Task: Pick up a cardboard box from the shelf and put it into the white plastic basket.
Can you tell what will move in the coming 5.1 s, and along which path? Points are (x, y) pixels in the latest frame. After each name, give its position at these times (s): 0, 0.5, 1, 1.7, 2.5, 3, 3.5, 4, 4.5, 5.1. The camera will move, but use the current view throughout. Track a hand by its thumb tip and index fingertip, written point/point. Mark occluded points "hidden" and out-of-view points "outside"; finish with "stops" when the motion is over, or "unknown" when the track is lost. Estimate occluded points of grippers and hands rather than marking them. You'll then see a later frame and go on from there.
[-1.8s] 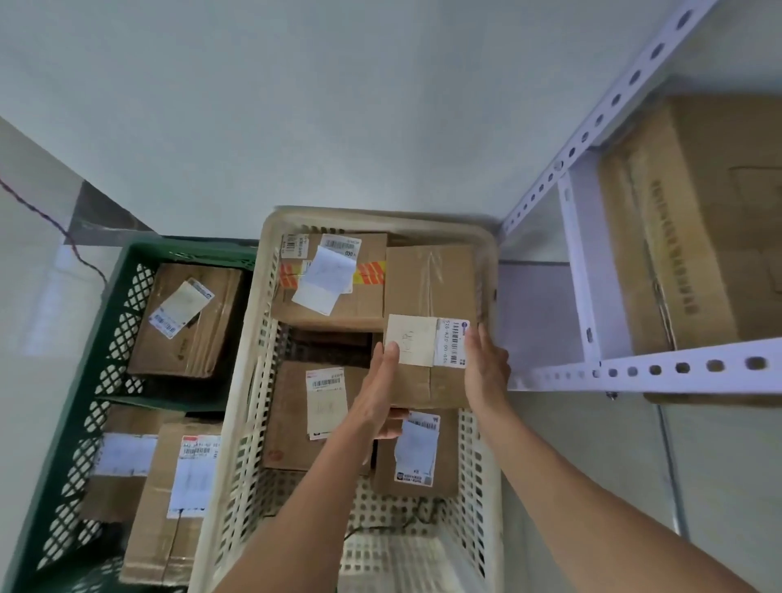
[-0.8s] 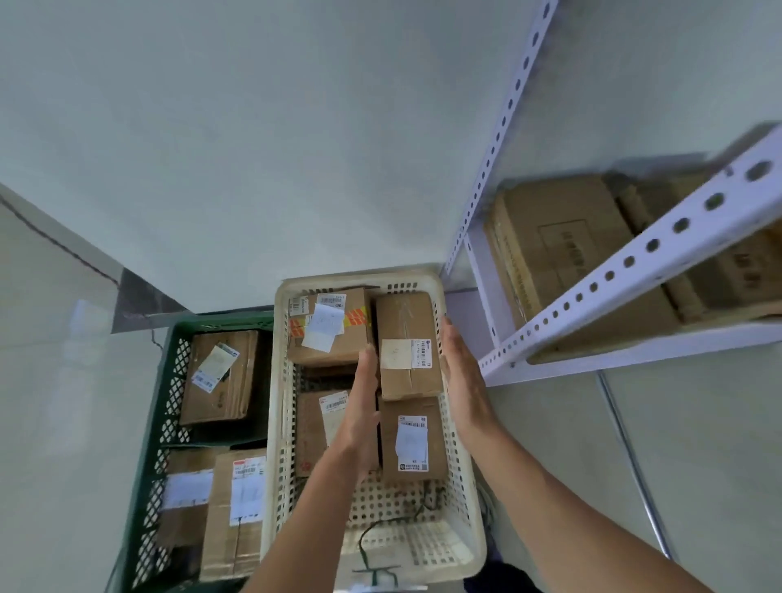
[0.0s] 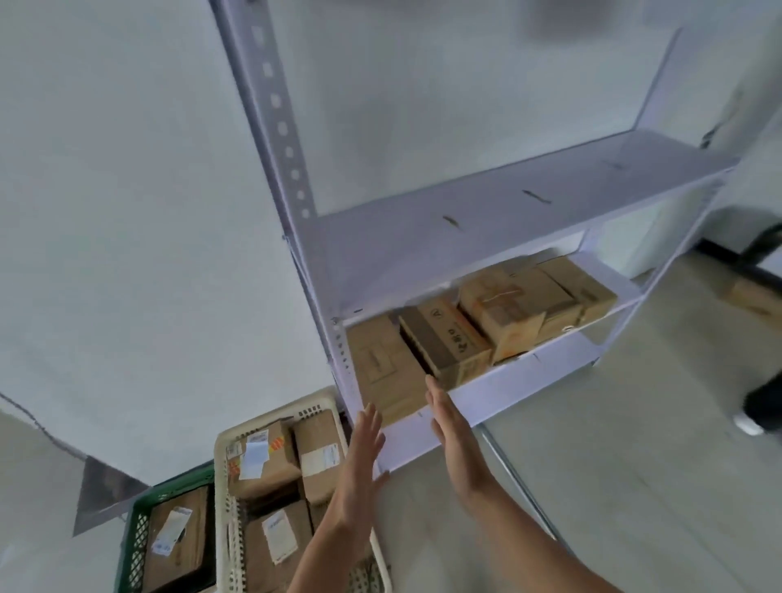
narrow cardboard box with barcode and handwriting: (579, 287) (579, 287) (579, 287) (579, 287) (579, 287) (580, 277) (588, 253) (589, 262) (594, 282) (611, 269)
left hand: (368, 406)/(376, 397) (592, 349)/(569, 346) (620, 264)/(601, 283) (619, 237)/(599, 256) (581, 258)/(565, 274) (565, 266)/(565, 282) (566, 254)/(575, 255) (566, 264)/(562, 275) (571, 276)/(579, 284) (597, 262)/(612, 257)
right hand: (433, 397)/(425, 372) (687, 348)/(636, 332) (704, 271)/(676, 274) (684, 234)/(662, 244) (607, 252)/(597, 264) (601, 257)/(596, 269) (614, 248)/(598, 255) (617, 251)/(606, 257) (623, 260)/(602, 275) (637, 252)/(611, 263)

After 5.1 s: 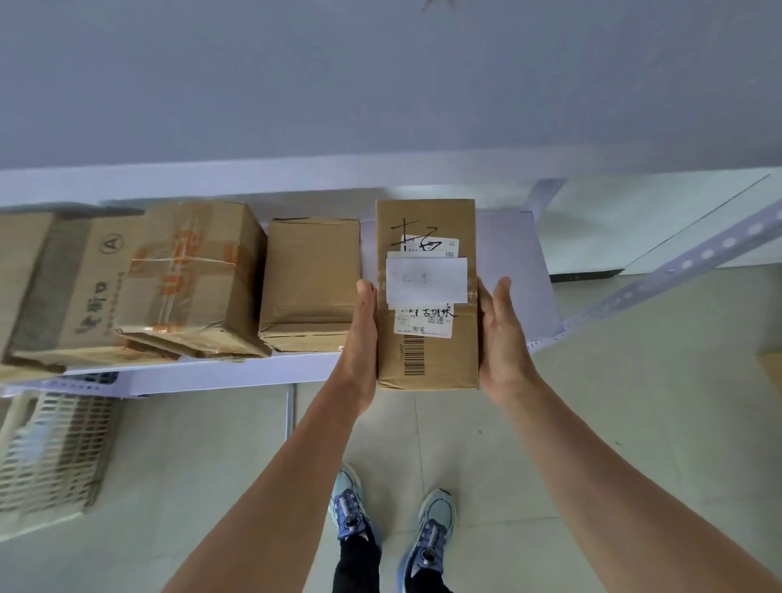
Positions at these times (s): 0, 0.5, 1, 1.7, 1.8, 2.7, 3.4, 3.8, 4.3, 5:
narrow cardboard box with barcode and handwriting: (426, 295) (295, 357) outside outside outside outside outside stops
left hand: (363, 276)/(418, 275) (140, 372)/(257, 342) outside outside outside outside outside outside outside outside
right hand: (499, 282)/(451, 279) (362, 327)/(311, 323) outside outside outside outside outside outside outside outside

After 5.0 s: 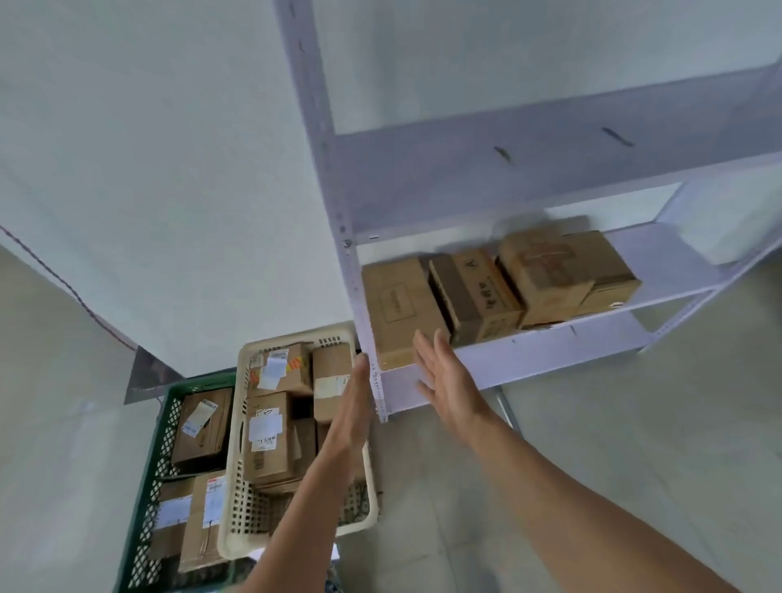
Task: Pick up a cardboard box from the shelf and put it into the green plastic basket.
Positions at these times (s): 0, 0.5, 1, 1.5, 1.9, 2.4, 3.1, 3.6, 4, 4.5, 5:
worn plain cardboard box with crossed white labels: (604, 271) (604, 271) (604, 271) (604, 271) (604, 271) (604, 271) (614, 242) (615, 251) (620, 256) (636, 253) (668, 243)
left hand: (367, 348)/(382, 336) (561, 297)/(536, 299) (633, 236)/(609, 251) (666, 218)/(631, 241) (630, 227)/(605, 248) (585, 243)/(564, 263) (585, 235)/(590, 241) (586, 245)/(585, 259) (594, 253)/(610, 257) (612, 252)/(619, 253) (639, 245)/(641, 245)
right hand: (434, 333)/(414, 331) (665, 291)/(611, 296) (761, 248)/(715, 259) (765, 232)/(724, 247) (723, 220)/(691, 240) (642, 229)/(630, 246) (661, 225)/(629, 238) (662, 235)/(635, 251) (668, 241)/(637, 258) (685, 241)/(650, 250) (728, 223)/(681, 233)

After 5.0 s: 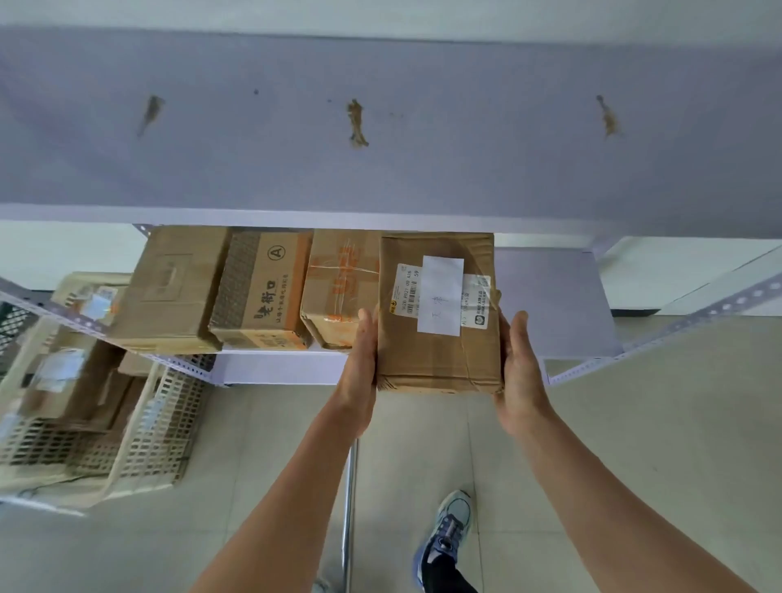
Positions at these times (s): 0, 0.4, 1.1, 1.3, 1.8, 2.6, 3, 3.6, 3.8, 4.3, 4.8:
worn plain cardboard box with crossed white labels: (439, 312) (279, 357) outside outside outside outside outside (8, 341) (21, 336) (32, 323) (8, 326)
left hand: (365, 309)/(404, 304) (139, 382)/(219, 357) outside outside outside outside outside outside outside outside outside
right hand: (517, 312)/(473, 301) (340, 348)/(310, 338) outside outside outside outside outside outside outside/(9, 334) (13, 324)/(31, 325) outside/(19, 318)

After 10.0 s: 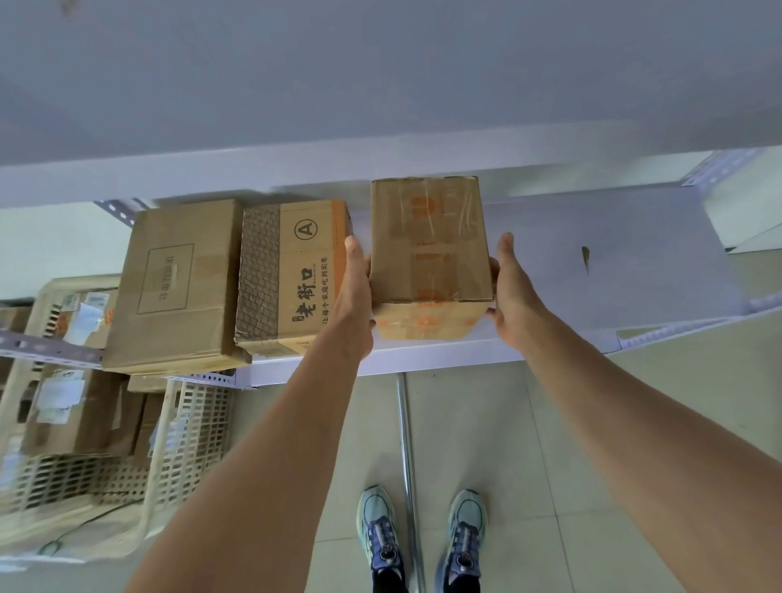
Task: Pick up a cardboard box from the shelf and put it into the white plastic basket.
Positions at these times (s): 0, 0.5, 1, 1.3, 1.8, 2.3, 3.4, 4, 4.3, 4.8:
cardboard box with orange-printed tape: (430, 256) (437, 265) (441, 285) (445, 293) (365, 440) outside outside (102, 459) (133, 447) (151, 437)
left hand: (346, 238)/(389, 251) (357, 276)/(393, 277) (357, 293)/(409, 293) (336, 311)/(404, 300) outside/(269, 582) unknown
right hand: (509, 236)/(460, 256) (519, 262)/(470, 274) (511, 295)/(460, 298) (539, 309)/(472, 306) (555, 518)/(423, 469) outside outside (96, 453)/(105, 464) (121, 442)/(106, 462) (133, 445)/(157, 440)

